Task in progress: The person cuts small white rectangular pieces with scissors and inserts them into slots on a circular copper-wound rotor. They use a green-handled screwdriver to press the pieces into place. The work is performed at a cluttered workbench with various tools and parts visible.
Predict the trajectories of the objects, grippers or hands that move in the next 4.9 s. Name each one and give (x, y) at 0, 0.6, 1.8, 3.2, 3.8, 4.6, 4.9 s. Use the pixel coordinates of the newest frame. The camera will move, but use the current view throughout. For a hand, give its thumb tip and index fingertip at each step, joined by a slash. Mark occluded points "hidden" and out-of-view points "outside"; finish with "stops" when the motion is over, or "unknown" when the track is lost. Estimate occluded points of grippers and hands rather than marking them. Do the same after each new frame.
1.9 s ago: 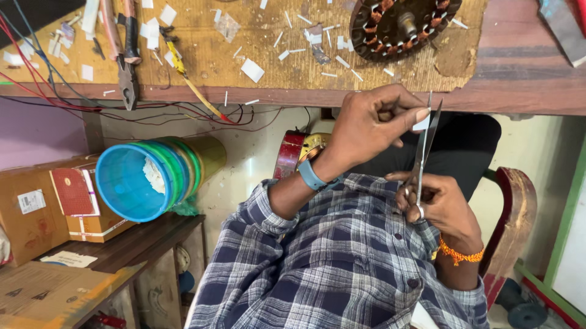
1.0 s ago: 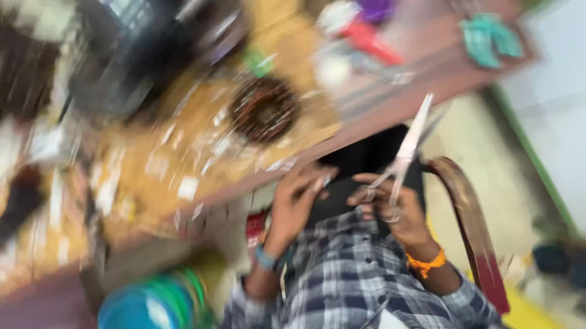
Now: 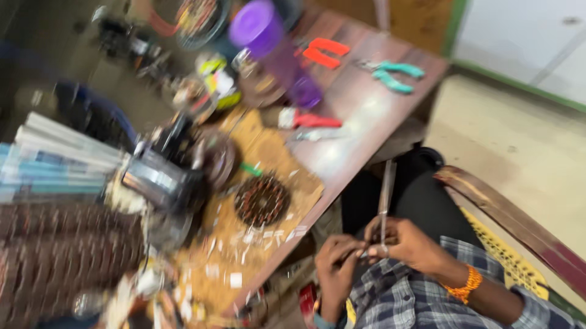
steel scissors: (385, 210) (376, 200) (361, 227) (344, 224) (349, 222) (364, 181) (365, 192)
small white rectangular piece: (363, 253) (356, 232) (309, 215) (311, 218) (316, 215) (314, 218) (339, 229)
left hand: (357, 251)/(359, 245) (351, 237)/(350, 231) (304, 218)/(305, 211) (305, 218)/(307, 214) (309, 212)/(312, 209) (311, 216)/(313, 206) (336, 237)/(329, 219)
right hand: (370, 251)/(367, 242) (363, 233)/(360, 223) (385, 274)/(360, 250) (371, 267)/(356, 252) (370, 263)/(351, 242) (360, 219)/(352, 209) (348, 233)/(347, 218)

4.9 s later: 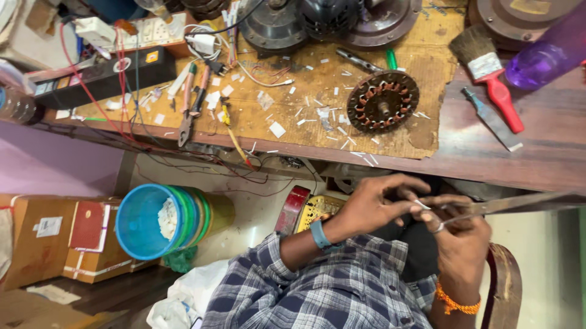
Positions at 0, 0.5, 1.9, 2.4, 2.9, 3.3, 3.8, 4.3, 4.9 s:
steel scissors: (485, 208) (486, 216) (417, 200) (419, 205) (507, 195) (484, 190) (413, 203) (407, 202) (405, 204)
small white rectangular piece: (421, 205) (441, 217) (411, 165) (414, 167) (422, 176) (422, 198) (417, 176) (406, 175) (405, 175)
left hand: (417, 208)/(426, 191) (431, 213)/(438, 205) (409, 161)/(409, 164) (413, 162)/(410, 164) (415, 177)/(410, 180) (416, 202)/(424, 191) (412, 174)/(415, 171) (401, 171)/(403, 171) (401, 170)/(402, 173)
right hand: (422, 215)/(434, 204) (448, 217)/(461, 207) (405, 252)/(400, 229) (405, 248)/(402, 242) (431, 197)/(443, 181) (427, 201)/(435, 198) (395, 253)/(390, 215) (396, 253)/(391, 223) (395, 255)/(391, 223)

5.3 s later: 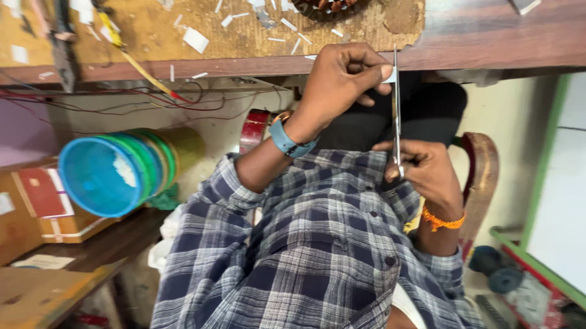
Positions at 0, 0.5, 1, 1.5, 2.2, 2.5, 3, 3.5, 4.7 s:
steel scissors: (396, 117) (498, 10) outside stops
small white rectangular piece: (390, 76) (377, 113) (395, 94) (409, 109) (423, 96) (421, 107) (422, 105) (406, 114) (409, 100)
left hand: (385, 68)/(386, 73) (376, 113)/(374, 105) (383, 102)/(386, 98) (399, 107)/(406, 101) (411, 104)/(417, 91) (417, 109)/(416, 102) (407, 127)/(404, 108) (398, 123)/(400, 107) (402, 112)/(396, 101)
right hand: (387, 170)/(380, 150) (480, 60)/(511, 20) (405, 103)/(409, 82) (414, 115)/(426, 108) (432, 88)/(433, 83) (423, 111)/(430, 103) (424, 101)/(443, 84) (411, 110)/(421, 107) (413, 96)/(419, 88)

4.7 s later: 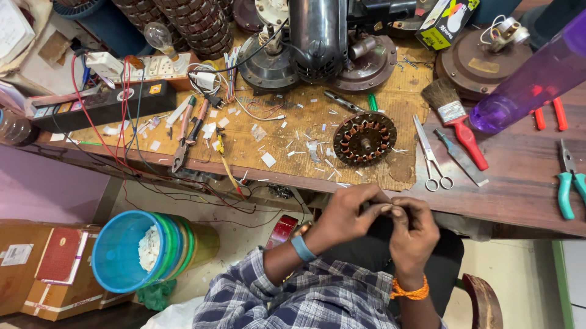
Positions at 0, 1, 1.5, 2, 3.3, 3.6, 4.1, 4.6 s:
small white rectangular piece: (391, 206) (414, 227) (422, 270) (380, 177) (350, 159) (377, 153) (394, 185) (403, 165)
circular copper-wound rotor: (364, 139) (364, 139) (353, 145) (359, 152) (352, 147) (353, 151) (334, 153) (351, 148)
left hand: (386, 208)/(383, 201) (391, 225)/(404, 202) (371, 143)/(367, 115) (366, 160)/(369, 141) (353, 163)/(347, 134) (344, 155)/(346, 135) (348, 176)/(332, 137) (344, 162)/(359, 124)
right hand: (394, 206)/(397, 203) (417, 223)/(417, 219) (430, 275)/(429, 268) (395, 178)/(402, 182) (362, 162)/(369, 162) (394, 160)/(404, 153) (404, 185)/(418, 191) (399, 164)/(398, 159)

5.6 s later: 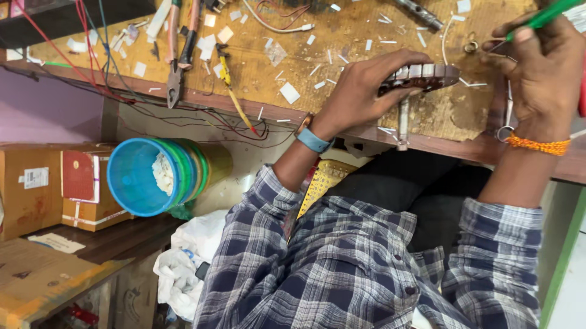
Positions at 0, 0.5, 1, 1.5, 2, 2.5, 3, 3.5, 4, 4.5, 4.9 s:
circular copper-wound rotor: (418, 78) (418, 77) (409, 83) (408, 81) (411, 80) (405, 70) (414, 76) (419, 91) (401, 97) (405, 88) (411, 82)
green-handled screwdriver: (538, 20) (519, 91) (492, 84) (483, 113) (501, 100) (508, 87) (523, 14) (474, 8) stops
left hand: (413, 95)/(420, 59) (413, 92)/(423, 59) (408, 100)/(420, 62) (405, 95)/(412, 65) (404, 93)/(408, 66) (400, 84)/(402, 48) (409, 90)/(419, 60) (408, 113)/(419, 75) (380, 113)/(399, 84) (393, 114)/(410, 75) (381, 114)/(407, 71)
right hand: (519, 32)/(525, 24) (489, 99)/(516, 83) (452, 78)/(478, 68) (459, 102)/(478, 91) (467, 90)/(489, 75) (477, 83)/(497, 69) (511, 44)/(514, 32) (443, 105)/(434, 67) (413, 110)/(414, 75) outside (461, 3)/outside

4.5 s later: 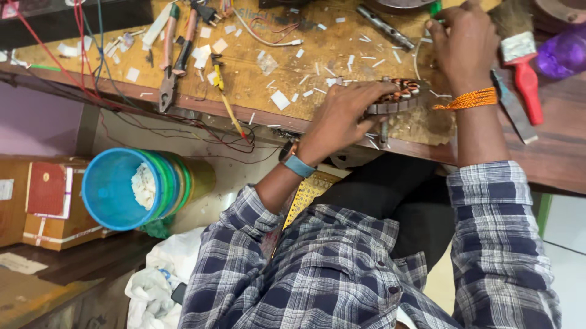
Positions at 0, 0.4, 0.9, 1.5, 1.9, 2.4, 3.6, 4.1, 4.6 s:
small white rectangular piece: hidden hidden hidden (459, 118) (416, 96) (403, 104) (409, 90) (400, 91) (409, 91)
circular copper-wound rotor: (388, 97) (393, 92) (408, 87) (404, 90) (401, 79) (398, 79) (403, 87) (400, 91) (405, 90)
left hand: (379, 120)/(393, 84) (368, 121)/(390, 82) (377, 100)/(411, 73) (400, 102)/(414, 71) (397, 94)/(404, 64) (396, 91)/(409, 61) (403, 102)/(416, 67) (399, 100)/(398, 80) (403, 102)/(403, 78)
right hand: (433, 27)/(440, 22) (430, 36)/(443, 22) (526, 80)/(525, 74) (463, 120)/(472, 115) (419, 96)/(424, 100) (410, 102)/(417, 103) (420, 92)/(429, 97) (422, 99)/(422, 99) (431, 98)/(431, 97)

